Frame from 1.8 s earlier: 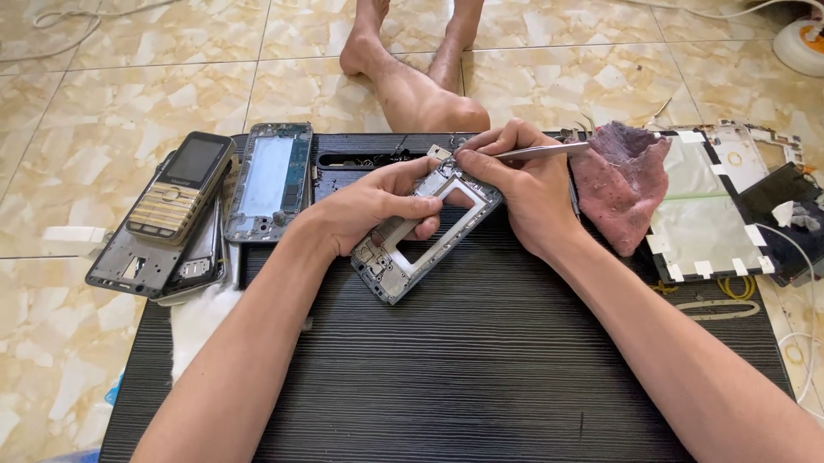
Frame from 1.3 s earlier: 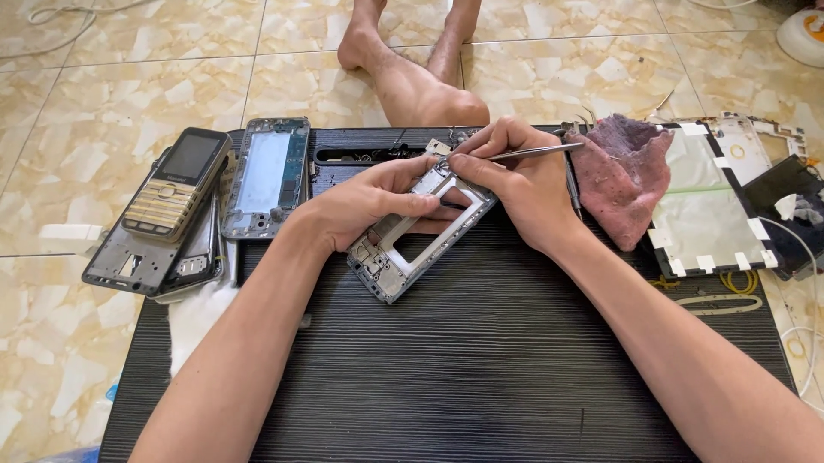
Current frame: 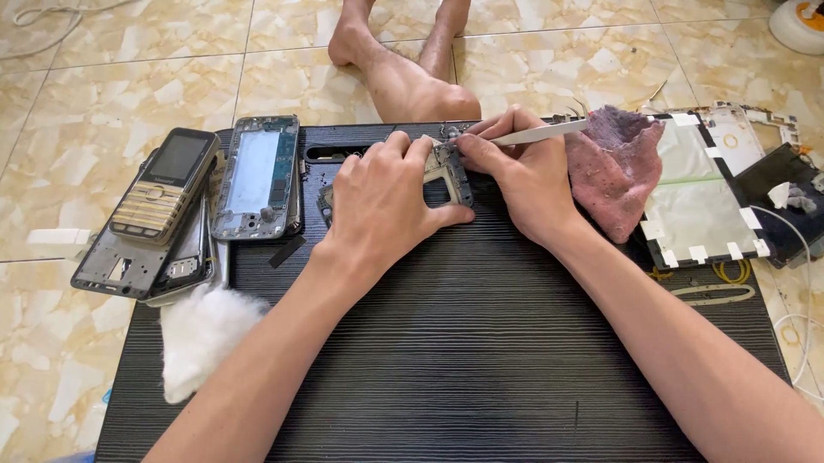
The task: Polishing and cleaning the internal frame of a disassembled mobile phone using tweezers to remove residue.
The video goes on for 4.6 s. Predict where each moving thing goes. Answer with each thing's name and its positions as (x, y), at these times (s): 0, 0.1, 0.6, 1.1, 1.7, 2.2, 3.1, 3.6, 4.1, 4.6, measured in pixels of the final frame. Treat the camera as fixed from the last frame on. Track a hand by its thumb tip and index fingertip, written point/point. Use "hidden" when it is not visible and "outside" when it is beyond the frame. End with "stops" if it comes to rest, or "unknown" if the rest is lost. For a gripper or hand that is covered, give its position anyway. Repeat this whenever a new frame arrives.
gray phone midframe: (431, 180) (434, 177) (441, 175) (442, 172) (436, 179) (429, 180) (410, 119) (414, 134) (414, 131) (423, 138)
metal tweezers: (521, 136) (519, 138) (505, 185) (487, 200) (524, 175) (530, 164) (483, 205) (477, 221) (470, 217) (450, 237)
left hand: (463, 215)/(422, 146) (462, 211)/(427, 134) (468, 189)/(434, 123) (464, 173)/(431, 124) (468, 201)/(428, 131) (434, 218)/(446, 134) (379, 107)/(401, 129) (394, 112)/(427, 125) (387, 124)/(435, 138) (397, 134)/(447, 139)
right hand: (460, 138)/(483, 145) (461, 138)/(485, 144) (457, 145)/(483, 170) (447, 150)/(469, 175) (470, 133)/(489, 146) (466, 151)/(483, 149) (424, 200)/(438, 189) (416, 212)/(437, 209) (415, 211)/(431, 207) (407, 215)/(424, 222)

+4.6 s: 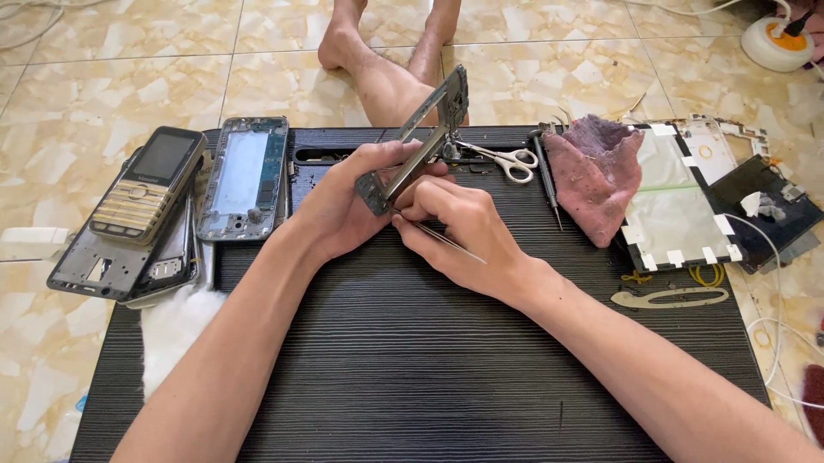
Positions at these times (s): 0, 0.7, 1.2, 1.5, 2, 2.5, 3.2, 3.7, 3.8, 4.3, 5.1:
metal tweezers: (440, 238) (442, 236) (440, 237) (438, 233) (440, 236) (445, 230) (445, 225) (443, 227) (445, 229) (448, 219) (448, 219)

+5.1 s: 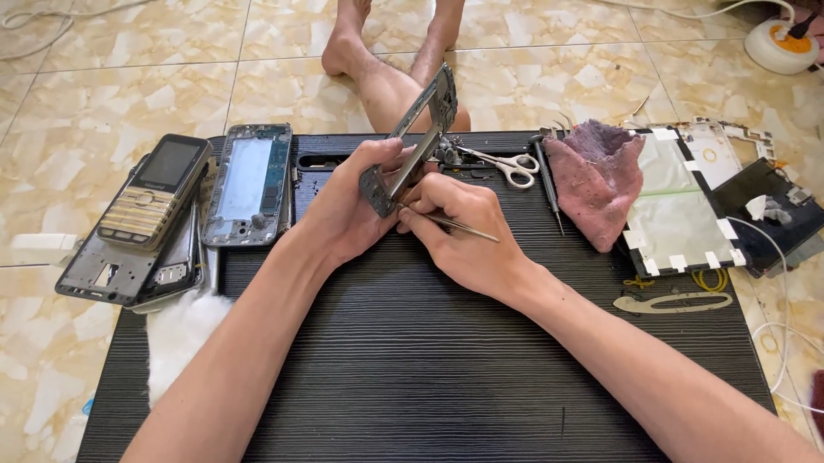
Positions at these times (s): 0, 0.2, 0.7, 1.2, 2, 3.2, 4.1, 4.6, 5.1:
metal tweezers: (448, 223) (442, 239) (440, 233) (442, 239) (446, 230) (443, 232) (444, 238) (447, 224) (443, 234)

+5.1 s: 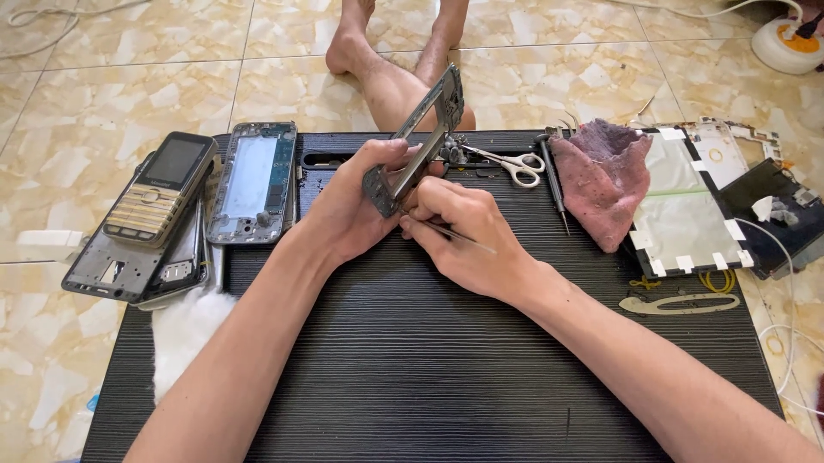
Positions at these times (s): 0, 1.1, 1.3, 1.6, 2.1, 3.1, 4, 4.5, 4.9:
left hand: (394, 138)/(438, 148) (401, 135)/(446, 145) (401, 143)/(439, 154) (403, 143)/(441, 150) (401, 138)/(441, 147) (405, 134)/(446, 140) (398, 146)/(446, 142) (398, 153)/(442, 136) (397, 163)/(444, 134)

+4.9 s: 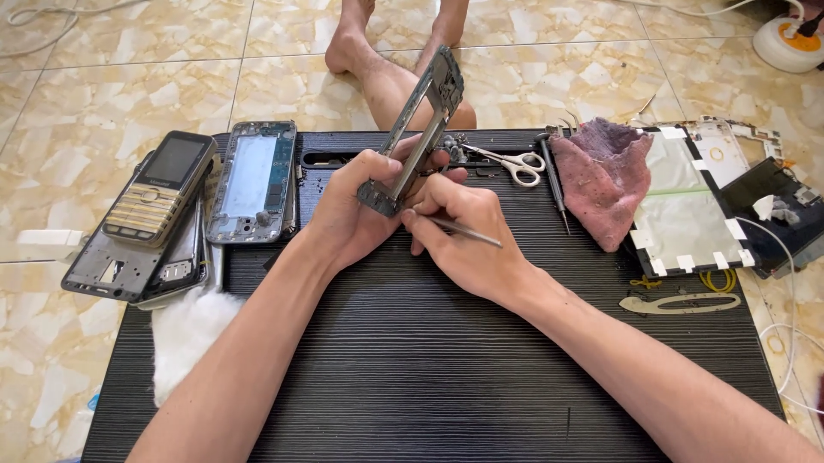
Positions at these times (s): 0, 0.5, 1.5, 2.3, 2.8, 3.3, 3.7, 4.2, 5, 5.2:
left hand: (397, 163)/(445, 134) (397, 150)/(438, 139) (400, 144)/(435, 148) (397, 141)/(435, 147) (402, 140)/(445, 145) (402, 137)/(447, 145) (397, 135)/(442, 144) (392, 135)/(438, 144) (391, 130)/(435, 147) (391, 127)/(434, 143)

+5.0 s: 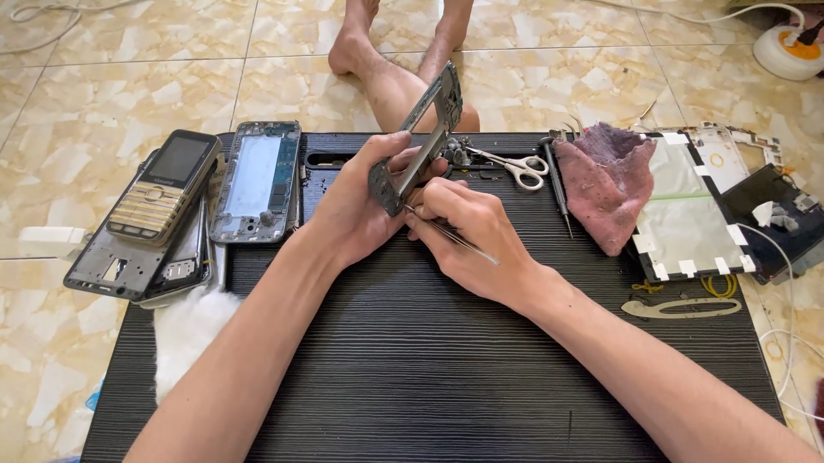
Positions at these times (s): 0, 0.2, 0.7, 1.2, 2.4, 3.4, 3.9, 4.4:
gray phone midframe: (418, 138) (416, 137) (421, 139) (409, 137) (379, 140) (371, 143) stops
metal tweezers: (452, 235) (450, 237) (449, 238) (470, 216) (461, 204) (457, 222) stops
left hand: (398, 130)/(441, 148) (398, 127)/(440, 145) (402, 129)/(444, 145) (395, 119)/(430, 154) (372, 133)/(411, 140) (362, 134)/(399, 142) (360, 134)/(397, 141) (354, 136)/(396, 141)
right hand: (413, 211)/(430, 227) (410, 209)/(427, 230) (408, 206)/(424, 233) (413, 221)/(430, 209) (419, 206)/(418, 195) (411, 207)/(416, 213) stops

